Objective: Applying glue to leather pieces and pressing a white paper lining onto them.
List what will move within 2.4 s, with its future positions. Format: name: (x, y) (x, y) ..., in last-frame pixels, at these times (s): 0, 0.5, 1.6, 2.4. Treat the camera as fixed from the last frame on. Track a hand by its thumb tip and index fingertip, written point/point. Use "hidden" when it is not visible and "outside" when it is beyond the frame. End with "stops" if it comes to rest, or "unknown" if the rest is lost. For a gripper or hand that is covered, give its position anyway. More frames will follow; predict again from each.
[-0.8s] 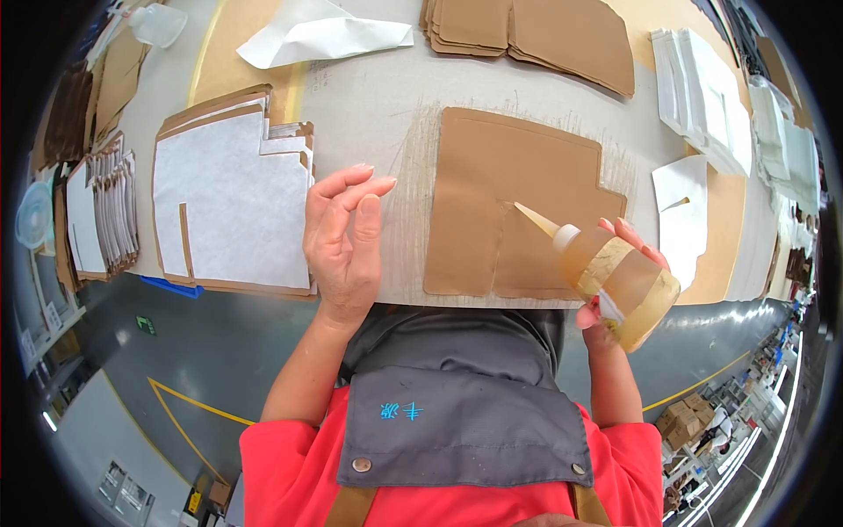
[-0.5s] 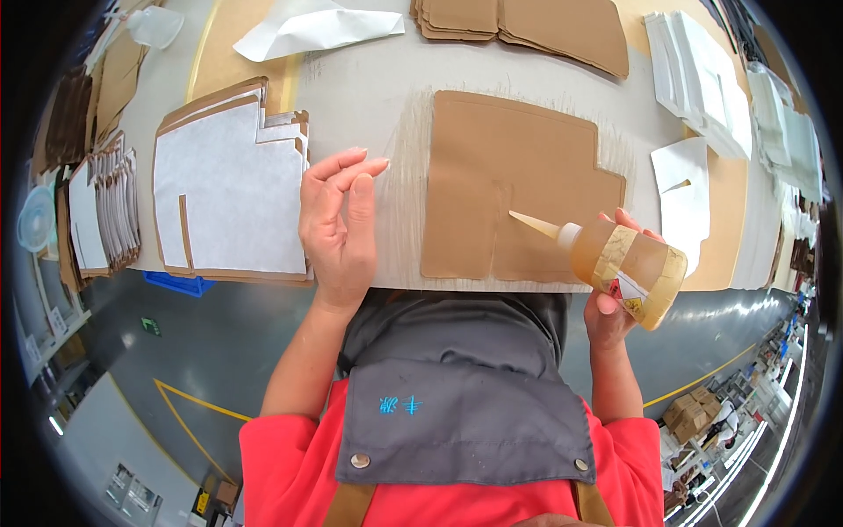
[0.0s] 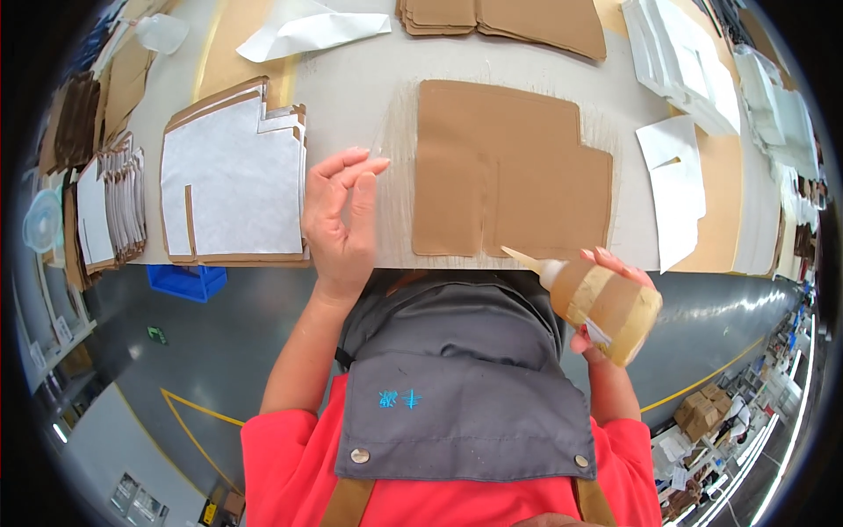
glue squeeze bottle: (599, 304) (609, 183) (565, 252) (567, 84)
right hand: (567, 361)/(632, 262) (623, 214)/(625, 148) (566, 293)/(580, 202) (582, 90)/(574, 57)

